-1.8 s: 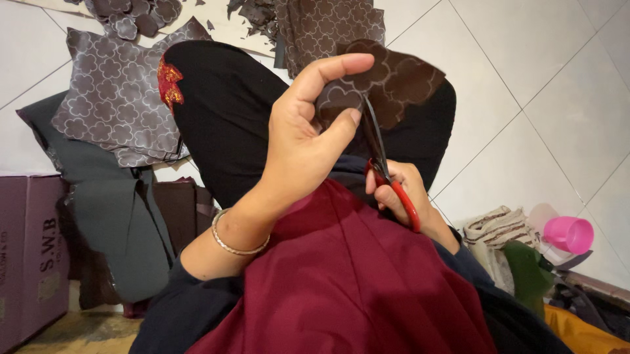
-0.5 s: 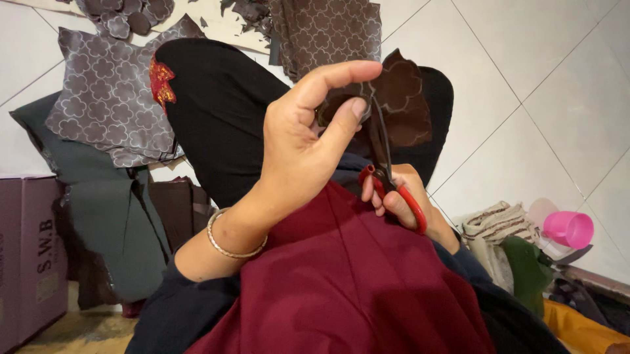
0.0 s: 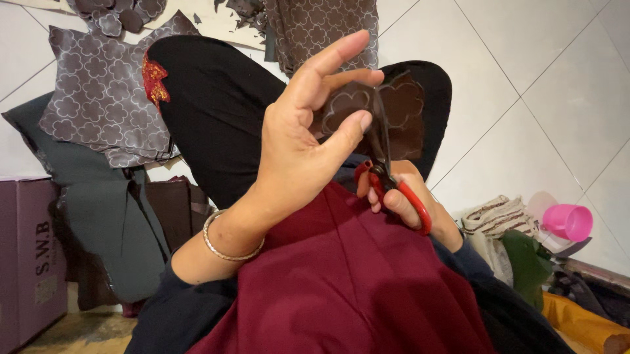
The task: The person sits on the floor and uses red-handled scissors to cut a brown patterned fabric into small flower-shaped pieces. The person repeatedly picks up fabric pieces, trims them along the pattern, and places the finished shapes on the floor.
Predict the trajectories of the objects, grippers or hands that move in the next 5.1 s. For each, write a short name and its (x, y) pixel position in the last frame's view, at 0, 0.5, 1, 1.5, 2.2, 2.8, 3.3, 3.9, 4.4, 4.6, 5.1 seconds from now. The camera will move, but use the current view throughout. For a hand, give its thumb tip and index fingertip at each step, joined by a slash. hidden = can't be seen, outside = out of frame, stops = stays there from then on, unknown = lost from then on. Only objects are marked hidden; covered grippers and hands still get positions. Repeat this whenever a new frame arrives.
red-handled scissors: (382, 171) (383, 166) (381, 157) (381, 155) (380, 155) (380, 155) (381, 154) (380, 152) (381, 150) stops
left hand: (365, 117)/(354, 44) (368, 119)/(346, 39) (360, 110)/(323, 13) (361, 108)/(321, 10) (362, 108)/(320, 7) (359, 111)/outside (355, 112)/outside (358, 108)/outside (357, 108)/outside (355, 109)/outside (352, 107)/outside
right hand: (395, 197)/(369, 195) (402, 194)/(364, 187) (400, 185)/(366, 184) (401, 180)/(370, 181) (403, 182)/(371, 182) (403, 183)/(372, 180) (404, 183)/(375, 182) (404, 177)/(379, 184) (404, 178)/(382, 184) (402, 179)/(380, 184) (398, 176)/(374, 180)

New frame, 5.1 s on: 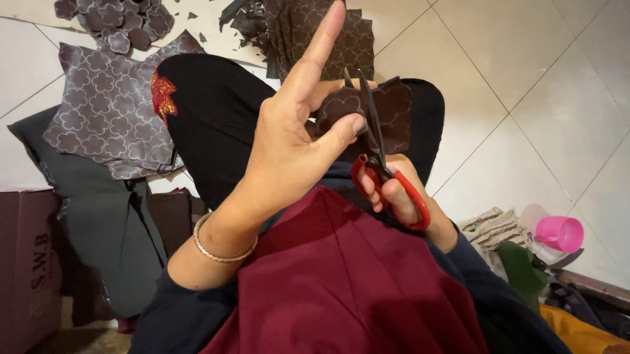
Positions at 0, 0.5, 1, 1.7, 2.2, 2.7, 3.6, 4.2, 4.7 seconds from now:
red-handled scissors: (377, 159) (374, 160) (371, 157) (361, 149) (358, 154) (372, 162) (384, 164) (392, 160) (430, 129)
brown patterned fabric piece: (387, 116) (384, 115) (379, 109) (361, 109) (362, 114) (384, 119) (408, 116) hidden hidden
small brown flower-shaped fabric cutout: hidden hidden hidden hidden hidden hidden hidden (375, 103) (380, 138)
left hand: (355, 120)/(329, 9) (356, 117)/(331, 11) (348, 117)/(328, 9) (341, 111)/(316, 17) (338, 117)/(313, 23) (358, 120)/(349, 9) (377, 119)/outside (379, 120)/(396, 5) (381, 150)/(411, 49)
right hand: (397, 187)/(373, 192) (395, 187)/(371, 192) (387, 178)/(366, 189) (372, 162)/(359, 180) (369, 172)/(354, 187) (390, 185)/(361, 191) (403, 189)/(377, 197) (413, 183)/(382, 194) (393, 151)/(382, 148)

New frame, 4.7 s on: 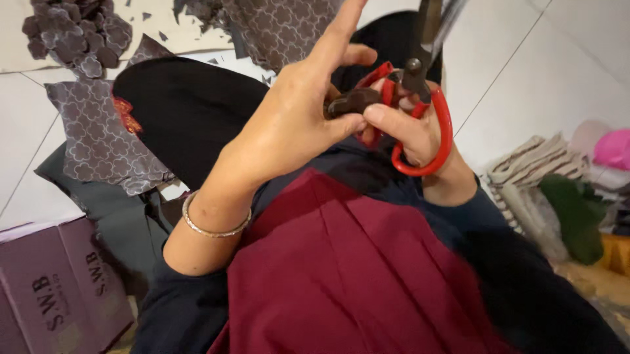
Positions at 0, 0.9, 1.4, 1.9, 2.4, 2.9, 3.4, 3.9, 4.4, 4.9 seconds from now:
red-handled scissors: (415, 75) (441, 78) (400, 100) (383, 120) (385, 124) (385, 127) (386, 128) (392, 126) (418, 127) (426, 137)
small brown flower-shaped fabric cutout: (354, 102) (372, 91) (343, 68) (346, 76) (347, 82) (346, 84) (348, 84) (349, 83) (332, 81) (337, 96)
left hand: (358, 116)/outside (370, 92)/(371, 94) (352, 77)/(349, 64) (356, 83)/(347, 73) (359, 89)/(347, 72) (360, 93)/(350, 71) (361, 94)/(353, 72) (361, 93)/(354, 70) (338, 86)/(340, 70) (346, 102)/(347, 88)
right hand: (376, 111)/(367, 109) (396, 102)/(389, 104) (395, 130)/(370, 112) (385, 157)/(358, 130) (396, 160)/(371, 144) (402, 162)/(384, 155) (402, 163)/(388, 161) (403, 155)/(389, 153) (418, 164)/(410, 145) (431, 179)/(427, 158)

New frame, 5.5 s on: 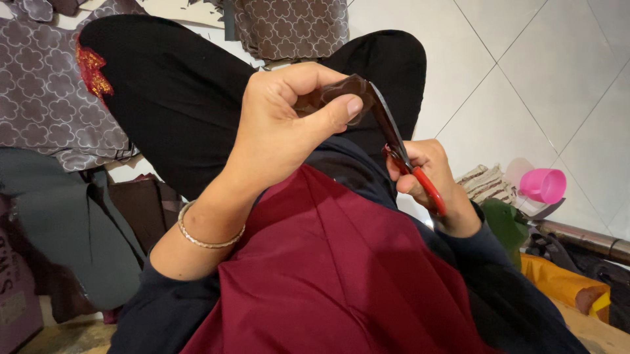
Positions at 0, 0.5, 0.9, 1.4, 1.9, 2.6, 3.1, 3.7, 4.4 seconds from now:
red-handled scissors: (400, 155) (409, 142) (422, 130) (407, 73) (413, 64) (395, 100) (381, 125) (374, 127) (375, 126)
small brown flower-shaped fabric cutout: (348, 96) (345, 92) (348, 103) (352, 111) (347, 90) (328, 75) (341, 84) (345, 93) (347, 99)
left hand: (356, 101)/(357, 93) (349, 94)/(357, 84) (345, 111)/(358, 89) (353, 99)/(367, 77) (341, 80)/(347, 69) (330, 75)/(331, 60) (350, 85)/(345, 69) (355, 95)/(346, 81) (356, 98)/(347, 88)
right hand: (405, 190)/(401, 178) (413, 176)/(392, 162) (423, 167)/(417, 149) (378, 96)/(376, 94) (373, 86)/(372, 87) (361, 124)/(363, 120) (381, 163)/(357, 134) (389, 166)/(352, 146) (393, 163)/(355, 131)

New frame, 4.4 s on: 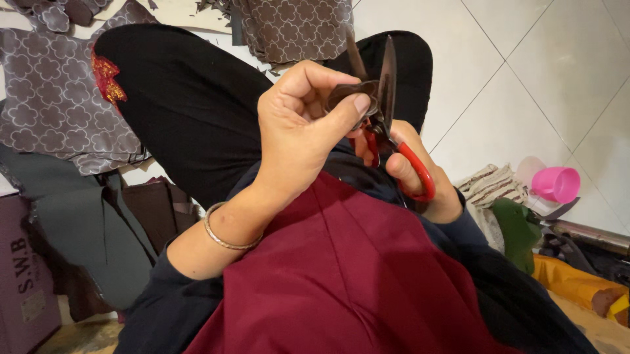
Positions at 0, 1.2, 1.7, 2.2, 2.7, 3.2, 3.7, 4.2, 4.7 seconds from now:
small brown flower-shaped fabric cutout: (352, 100) (357, 107) (354, 105) (353, 103) (345, 97) (347, 96) (346, 94) (343, 93) (340, 96)
left hand: (362, 99)/(353, 90) (362, 105)/(352, 93) (358, 102)/(350, 92) (357, 103)/(348, 92) (352, 94)/(348, 92) stops
right hand: (399, 163)/(362, 131) (402, 168)/(363, 138) (402, 166)/(365, 134) (403, 166)/(364, 133) (399, 166)/(357, 136) (398, 160)/(360, 137) (404, 159)/(361, 134) (405, 158)/(359, 130) (406, 158)/(376, 140)

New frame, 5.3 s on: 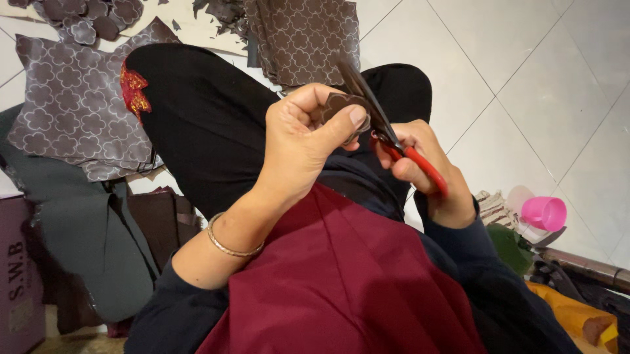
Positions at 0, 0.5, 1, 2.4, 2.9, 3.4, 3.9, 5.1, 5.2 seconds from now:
red-handled scissors: (388, 138) (404, 107) (411, 85) (417, 99) (414, 108) (417, 108) (439, 111) (408, 117) (400, 120)
brown patterned fabric piece: hidden hidden hidden (325, 126) (333, 115) (344, 100) (363, 113) (328, 109) (326, 108)
left hand: (358, 110)/(354, 111) (360, 107)/(358, 106) (340, 95)/(347, 101) unknown
right hand: (404, 172)/(390, 161) (369, 124)/(375, 114) (376, 103)/(380, 106) (394, 114)/(391, 125) (389, 122)/(383, 126) (366, 133)/(383, 116) (380, 138)/(396, 125) (385, 148)/(375, 123) (390, 155)/(369, 125)

